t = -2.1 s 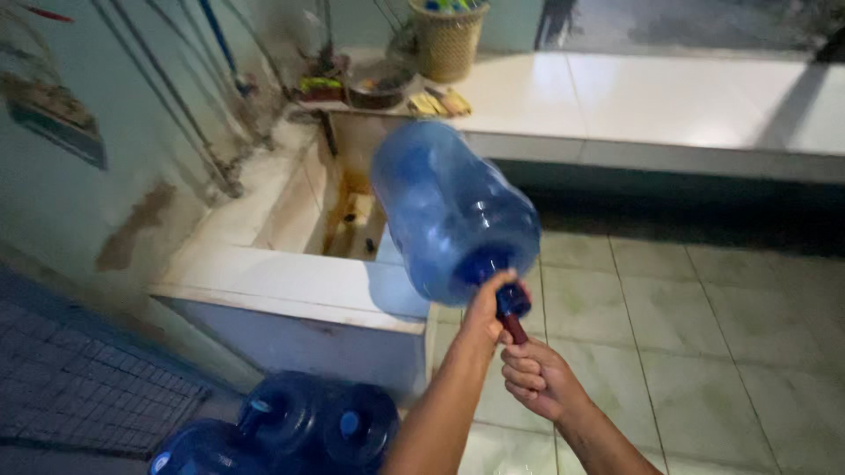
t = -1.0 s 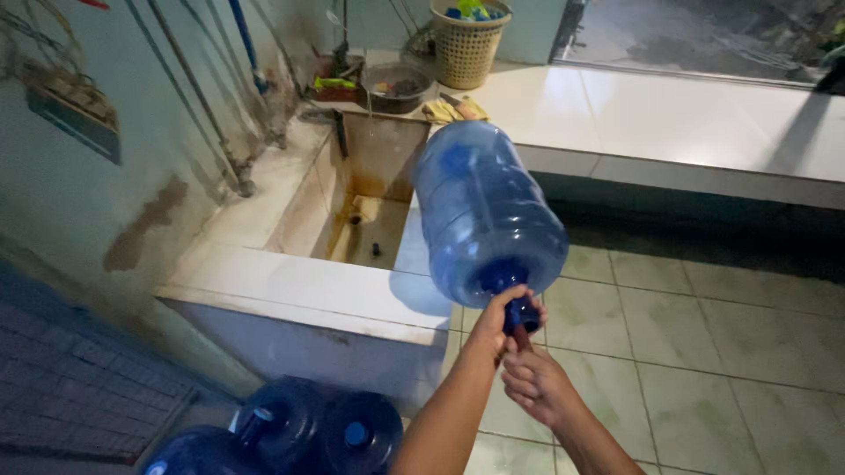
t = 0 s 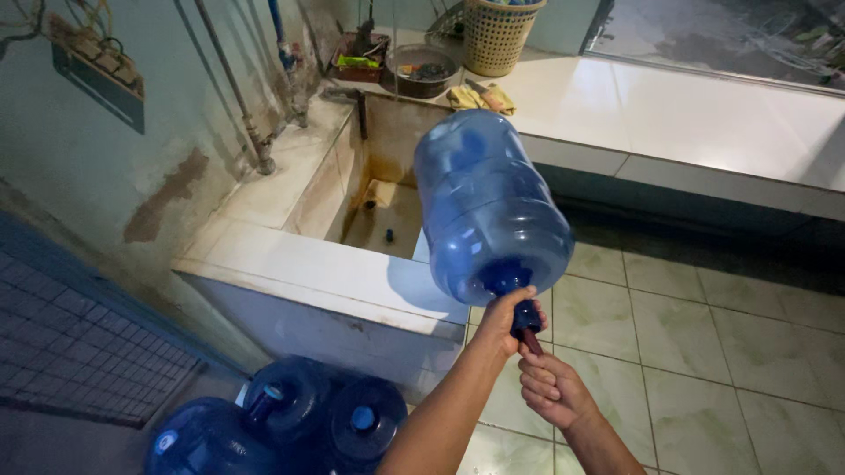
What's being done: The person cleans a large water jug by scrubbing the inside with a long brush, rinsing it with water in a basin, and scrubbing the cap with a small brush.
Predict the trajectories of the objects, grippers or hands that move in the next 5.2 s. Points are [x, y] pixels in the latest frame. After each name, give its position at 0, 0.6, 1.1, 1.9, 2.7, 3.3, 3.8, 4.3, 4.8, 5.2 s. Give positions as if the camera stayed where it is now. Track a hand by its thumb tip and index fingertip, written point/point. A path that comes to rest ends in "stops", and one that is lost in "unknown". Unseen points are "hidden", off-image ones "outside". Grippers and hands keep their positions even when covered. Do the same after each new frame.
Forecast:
large blue water jug: [492, 211] [484, 209] [478, 205] [483, 207] [457, 215] [491, 216] [458, 217] [456, 219] [443, 225] [448, 217]
long metal bottle brush with red handle: [507, 264] [479, 267] [489, 255] [495, 263] [484, 279] [517, 310] [508, 326] [508, 342] [504, 347] [506, 333]
left hand: [532, 291]/[530, 294] [506, 295]/[517, 297] [520, 279]/[520, 287] [505, 284]/[516, 288] [519, 298]/[523, 305] [541, 297]/[540, 304] [507, 290]/[511, 299] [507, 291]/[509, 301] [478, 291]/[501, 300] [503, 290]/[505, 295]
right hand: [532, 354]/[528, 353] [532, 360]/[527, 356] [519, 345]/[519, 340] [513, 357]/[514, 349] [537, 391]/[547, 391] [550, 417]/[560, 408] [546, 429]/[561, 438] [539, 416]/[552, 418] [536, 411]/[550, 415] [544, 420]/[556, 423]

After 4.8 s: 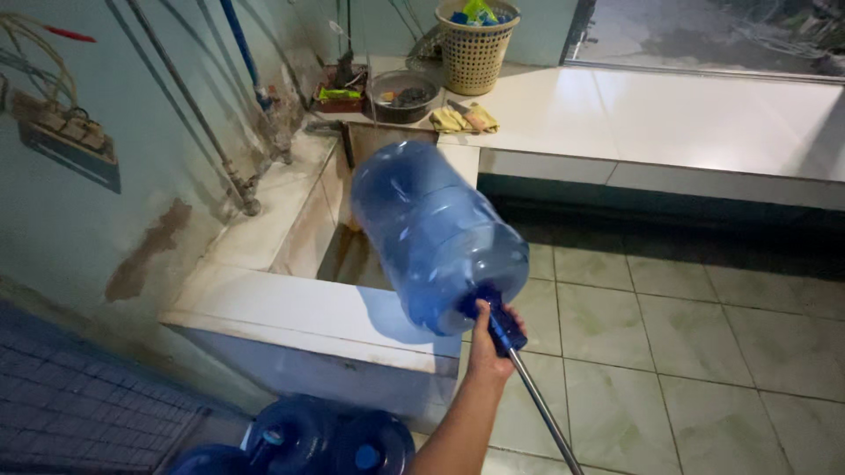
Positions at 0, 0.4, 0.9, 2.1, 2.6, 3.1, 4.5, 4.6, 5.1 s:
large blue water jug: [441, 237] [446, 229] [441, 228] [448, 235] [426, 228] [417, 238] [424, 241] [426, 238] [430, 247]
long metal bottle brush with red handle: [514, 356] [515, 342] [504, 341] [522, 346] [515, 342] [538, 341] [522, 352] [555, 358] [531, 366]
left hand: [481, 302]/[506, 309] [507, 298]/[510, 303] [488, 292]/[496, 296] [521, 299]/[518, 302] [496, 292]/[500, 296] [500, 284]/[499, 291] [499, 291]/[500, 299] [503, 293]/[502, 300] [500, 304]/[504, 308]
right hand: [551, 421]/[566, 425] [559, 431]/[572, 433] [547, 441]/[562, 448] [619, 424]/[629, 424] [562, 442]/[577, 460] [665, 438]/[671, 431] [585, 453]/[596, 466] [619, 437]/[640, 447] [589, 449]/[601, 464]

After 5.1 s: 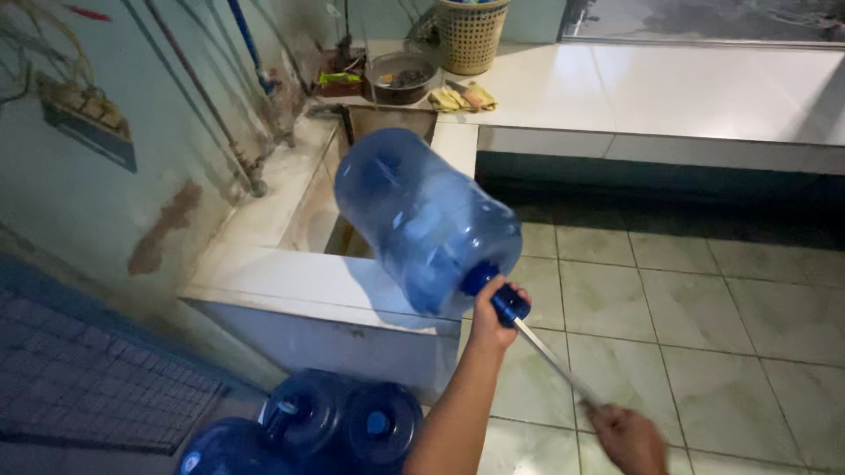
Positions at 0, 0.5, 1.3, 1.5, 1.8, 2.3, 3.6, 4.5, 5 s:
large blue water jug: [429, 222] [431, 222] [446, 215] [441, 227] [445, 214] [453, 206] [436, 198] [444, 201] [446, 200]
long metal bottle brush with red handle: [531, 336] [523, 332] [513, 327] [557, 348] [543, 334] [547, 337] [538, 328] [578, 337] [553, 321]
left hand: [499, 275]/[503, 279] [507, 277]/[508, 287] [514, 280]/[511, 285] [521, 284]/[513, 283] [523, 276]/[520, 278] [517, 275]/[518, 280] [491, 237]/[504, 248] [508, 241]/[512, 255] [513, 243]/[515, 256]
right hand: [587, 412]/[599, 426] [569, 432]/[599, 453] [554, 407]/[570, 425] [631, 415]/[645, 421] [591, 408]/[602, 420] [614, 407]/[624, 412] [592, 430]/[624, 469] [631, 410]/[645, 425] [586, 374]/[603, 386]

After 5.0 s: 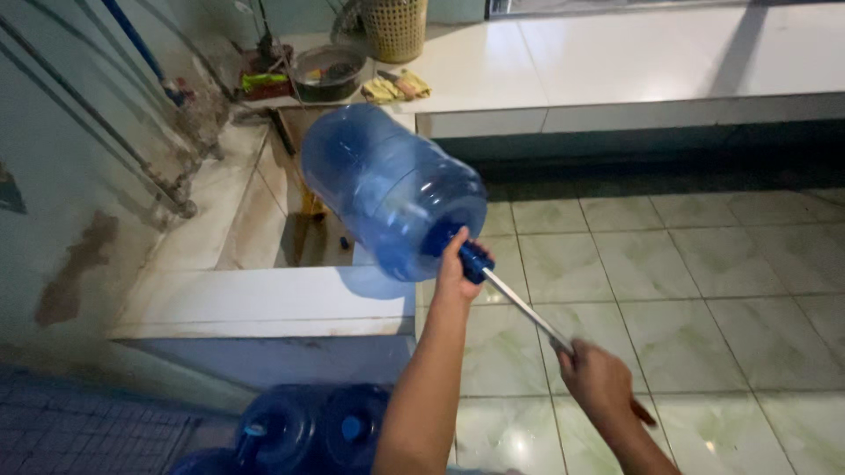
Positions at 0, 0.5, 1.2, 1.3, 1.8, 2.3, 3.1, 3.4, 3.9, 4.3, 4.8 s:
large blue water jug: [395, 193] [412, 196] [391, 210] [394, 201] [398, 205] [374, 206] [389, 205] [411, 210] [417, 205] stops
long metal bottle brush with red handle: [515, 301] [507, 304] [497, 319] [495, 314] [495, 323] [481, 315] [482, 327] [488, 331] [524, 328] [534, 327] [515, 327]
left hand: [467, 228]/[472, 241] [486, 248]/[489, 253] [470, 256]/[474, 259] [471, 253]/[472, 260] [471, 252]/[474, 261] [442, 250]/[459, 255] [456, 262]/[461, 272] [470, 274]/[473, 282] [489, 267]/[488, 271] [490, 261]/[490, 267] [486, 261]/[489, 263]
right hand: [551, 348]/[568, 357] [532, 373]/[550, 379] [541, 399]/[550, 401] [524, 385]/[543, 391] [527, 402]/[545, 414] [505, 376]/[525, 387] [512, 408]/[537, 418] [514, 411]/[534, 423] [578, 389]/[592, 398] [597, 391]/[604, 388] [554, 403]/[568, 429]

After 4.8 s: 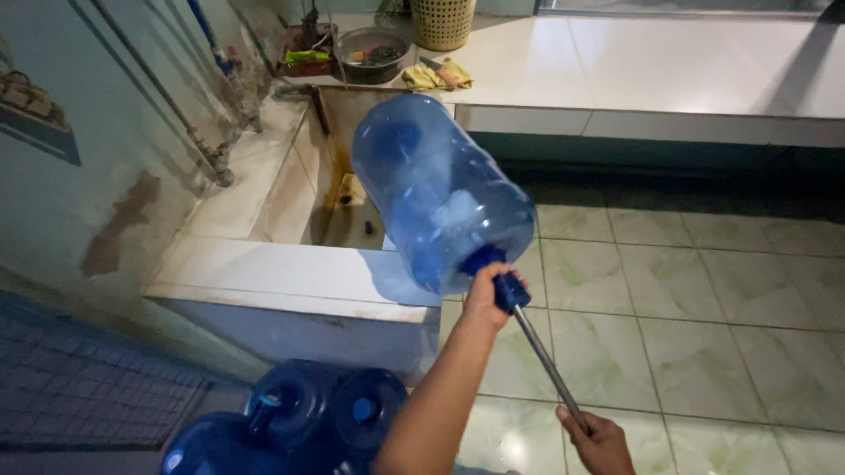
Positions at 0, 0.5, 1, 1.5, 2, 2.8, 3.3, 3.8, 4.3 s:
large blue water jug: [442, 195] [438, 200] [432, 197] [433, 196] [428, 197] [420, 201] [429, 195] stops
long metal bottle brush with red handle: [528, 332] [570, 336] [523, 325] [529, 330] [559, 333] [517, 327] [521, 331] [557, 337] [543, 340]
left hand: [507, 263]/[510, 265] [519, 261]/[515, 266] [505, 243]/[507, 255] [501, 255]/[502, 259] [507, 252]/[501, 257] [498, 248]/[495, 254] [505, 257]/[500, 262] [503, 252]/[499, 256] [500, 247]/[499, 253]
right hand: [561, 413]/[574, 441] [618, 377]/[628, 389] [560, 407]/[579, 442] [562, 400]/[574, 423] [587, 377]/[604, 391] [562, 387]/[572, 414] [565, 388]/[566, 420] [601, 403]/[605, 412] [588, 412]/[595, 425]

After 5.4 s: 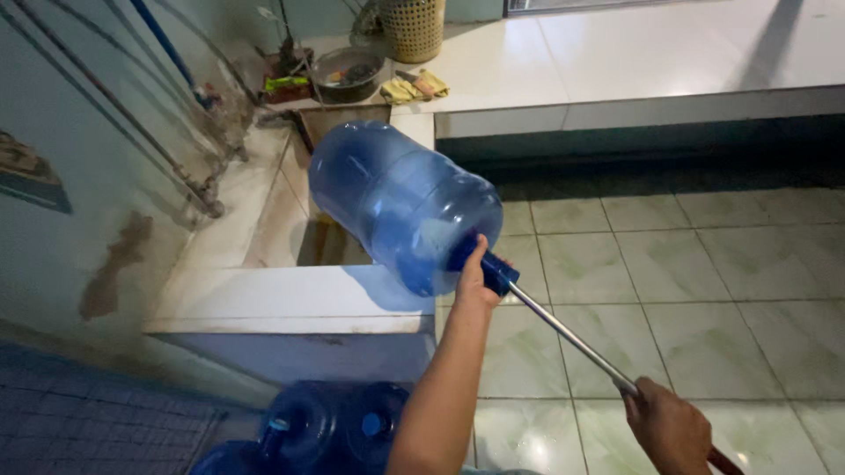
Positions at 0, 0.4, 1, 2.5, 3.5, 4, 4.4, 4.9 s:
large blue water jug: [407, 208] [393, 214] [385, 196] [379, 176] [334, 156] [337, 125] [332, 135] [354, 185]
long metal bottle brush with red handle: [570, 338] [562, 348] [536, 342] [574, 377] [525, 194] [498, 128] [436, 107] [416, 100]
left hand: [482, 237]/[487, 248] [474, 237]/[480, 250] [465, 214]/[472, 228] [459, 202]/[454, 207] [397, 107]/[408, 107] [350, 79]/[361, 87] [325, 96]/[333, 101] [324, 154]/[333, 148]
right hand: [620, 402]/[633, 408] [605, 406]/[624, 419] [579, 423]/[583, 437] [626, 471]/[629, 473] [553, 260]/[557, 276] [510, 159]/[510, 172] [443, 129]/[446, 136] [414, 114]/[416, 97]

